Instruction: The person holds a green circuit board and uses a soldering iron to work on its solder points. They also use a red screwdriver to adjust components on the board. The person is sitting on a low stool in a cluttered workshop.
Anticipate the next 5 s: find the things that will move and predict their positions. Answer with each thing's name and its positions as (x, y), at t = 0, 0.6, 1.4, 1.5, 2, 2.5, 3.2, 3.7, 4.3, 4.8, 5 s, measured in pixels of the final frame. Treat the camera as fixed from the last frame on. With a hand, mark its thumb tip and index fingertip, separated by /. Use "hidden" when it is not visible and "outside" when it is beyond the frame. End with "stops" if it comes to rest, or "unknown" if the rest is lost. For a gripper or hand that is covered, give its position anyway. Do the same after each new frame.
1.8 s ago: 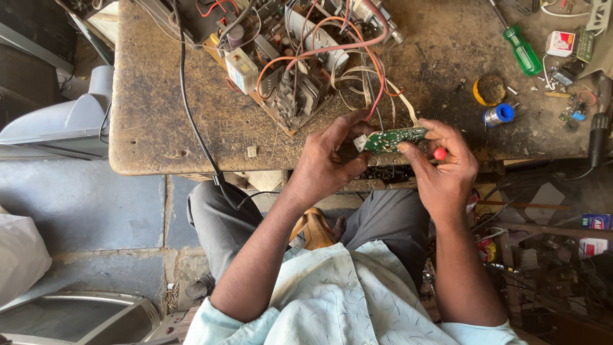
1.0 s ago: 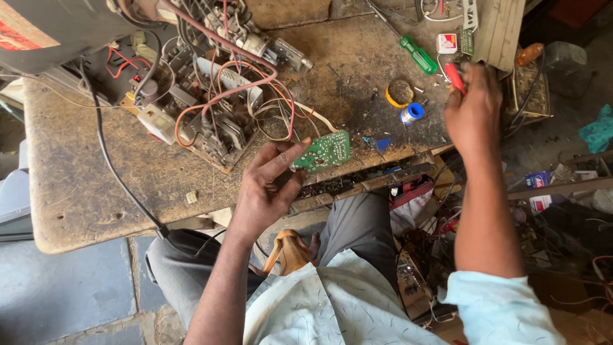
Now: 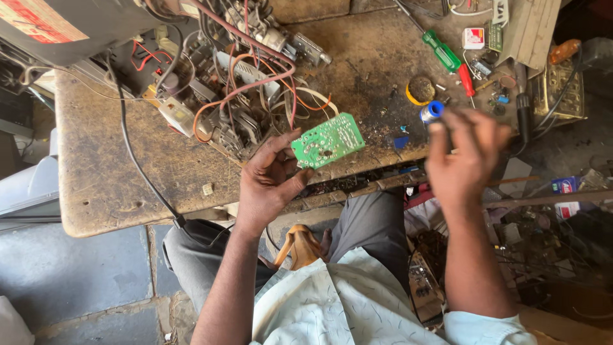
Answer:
green circuit board: (328, 141) (324, 134) (316, 130) (317, 128) (317, 129) (317, 130) (320, 135) (324, 137) stops
soldering iron: (522, 99) (530, 103) (431, 136) (425, 135) (412, 133) (407, 132) (466, 144) (412, 166) (408, 169) (409, 165) (413, 164)
left hand: (312, 174)/(301, 132) (307, 170)/(297, 132) (306, 164)/(290, 128) (307, 164)/(290, 127) (309, 164)/(291, 127) (309, 164)/(291, 127) (311, 170)/(297, 133) (316, 173)/(305, 133) stops
right hand: (439, 129)/(445, 119) (529, 133)/(542, 126) (455, 141)/(458, 129) (444, 140)/(448, 130) (431, 138)/(434, 128) (425, 138)/(427, 129) (494, 148)/(491, 152) (439, 166)/(433, 168) (431, 170)/(429, 168) (429, 169)/(428, 162) (431, 170)/(434, 163)

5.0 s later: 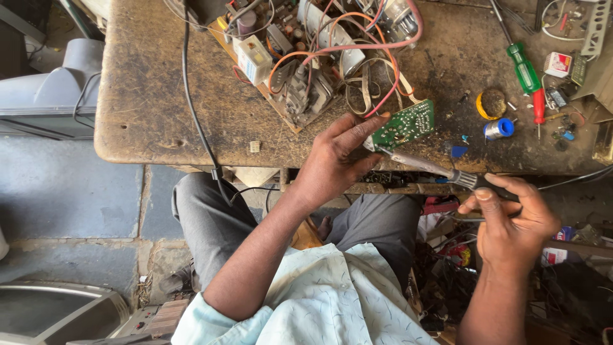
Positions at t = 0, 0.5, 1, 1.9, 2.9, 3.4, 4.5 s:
green circuit board: (403, 126) (398, 125) (393, 124) (414, 140) (390, 126) (388, 126) (395, 129)
soldering iron: (466, 179) hidden hidden (465, 189) (505, 188) (479, 178) (455, 186)
left hand: (377, 160)/(385, 115) (433, 165)/(432, 131) (371, 153)/(368, 113) (385, 174)/(395, 129) (364, 161)/(359, 110) (362, 162)/(356, 112) (370, 162)/(368, 115)
right hand: (483, 190)/(488, 183) (384, 138)/(386, 134) (425, 152)/(427, 148) (486, 200)/(488, 196) (523, 199)/(528, 195) (494, 190)/(503, 185) (468, 197)/(481, 190)

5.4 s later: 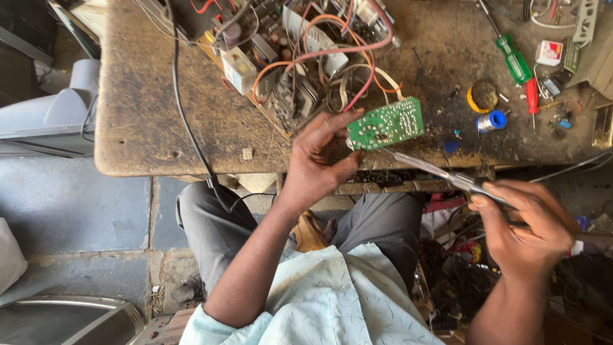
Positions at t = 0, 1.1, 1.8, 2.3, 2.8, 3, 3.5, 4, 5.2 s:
soldering iron: (463, 182) (459, 183) (447, 184) (453, 177) (465, 158) (468, 159) (464, 169) (531, 183) (476, 159)
left hand: (360, 157)/(361, 114) (370, 160)/(372, 122) (373, 158)/(369, 118) (374, 158)/(371, 121) (371, 160)/(373, 124) (371, 161)/(375, 124) (372, 160)/(372, 120) (367, 157)/(367, 116) (359, 152)/(352, 114)
right hand: (483, 193)/(492, 183) (486, 189)/(482, 190) (465, 195)/(466, 186) (473, 185)/(475, 180) (486, 162)/(485, 156) (489, 164)/(490, 159) (494, 178)/(494, 175) (554, 195)/(551, 200) (489, 170)/(500, 167)

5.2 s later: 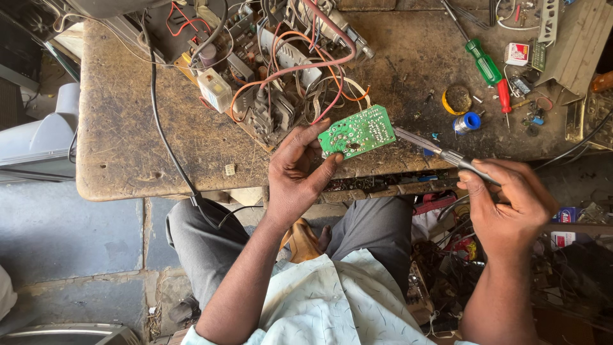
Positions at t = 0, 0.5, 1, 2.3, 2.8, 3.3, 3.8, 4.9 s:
soldering iron: (454, 159) (462, 155) (462, 156) (473, 158) (467, 176) (445, 173) (454, 152) (442, 141)
left hand: (340, 160)/(330, 124) (341, 159)/(330, 123) (342, 159)/(332, 124) (345, 160)/(337, 122) (348, 162)/(341, 126) (349, 163)/(345, 129) (346, 165)/(348, 132) (348, 167)/(354, 138)
right hand: (467, 168)/(477, 165) (477, 166)/(486, 164) (477, 167)/(486, 163) (492, 165)/(502, 157) (497, 181)/(494, 184) (473, 176)/(469, 178) (479, 152)/(482, 145) (463, 149)/(480, 130)

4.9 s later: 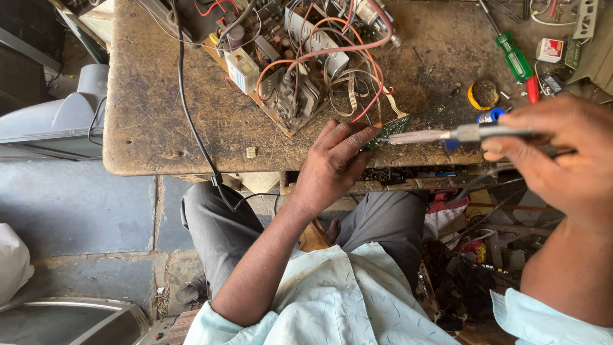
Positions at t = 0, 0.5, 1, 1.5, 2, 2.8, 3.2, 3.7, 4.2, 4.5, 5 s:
soldering iron: (467, 133) (462, 123) (473, 115) (517, 117) (509, 148) (486, 151) (486, 154) (481, 153) (482, 153) (482, 152) (532, 161)
left hand: (368, 157)/(376, 127) (367, 157)/(377, 126) (365, 157)/(376, 124) (369, 155)/(376, 120) (360, 148)/(356, 113) (354, 147)/(352, 112) (354, 146)/(351, 110) (354, 146)/(352, 110) (357, 145)/(355, 110) (356, 146)/(354, 110) (365, 148)/(364, 111)
right hand: (489, 142)/(509, 124) (486, 125)/(498, 109) (502, 104)/(516, 90) (552, 120)/(562, 117) (534, 150)/(541, 154) (507, 158)/(517, 155) (507, 163)/(519, 162) (501, 161)/(513, 160) (501, 162)/(515, 157) (503, 164)/(515, 158) (562, 169)/(569, 171)

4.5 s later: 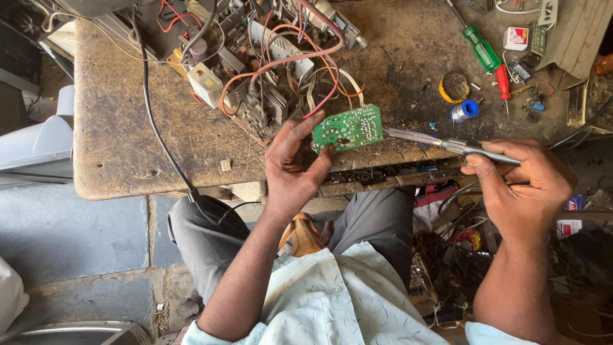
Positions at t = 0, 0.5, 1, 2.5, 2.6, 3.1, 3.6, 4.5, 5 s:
soldering iron: (456, 146) (509, 149) (461, 153) (450, 132) (449, 138) (437, 153) (418, 160) (412, 191) (416, 190)
left hand: (328, 151)/(322, 116) (337, 153)/(331, 117) (339, 158)/(336, 120) (341, 161)/(341, 125) stops
right hand: (478, 156)/(488, 148) (538, 155)/(545, 157) (489, 152)/(489, 160) (474, 118)/(476, 118) (473, 133)/(482, 127) (457, 159)/(480, 145) (428, 182)/(435, 169) (424, 223)/(418, 217) (430, 218)/(427, 216)

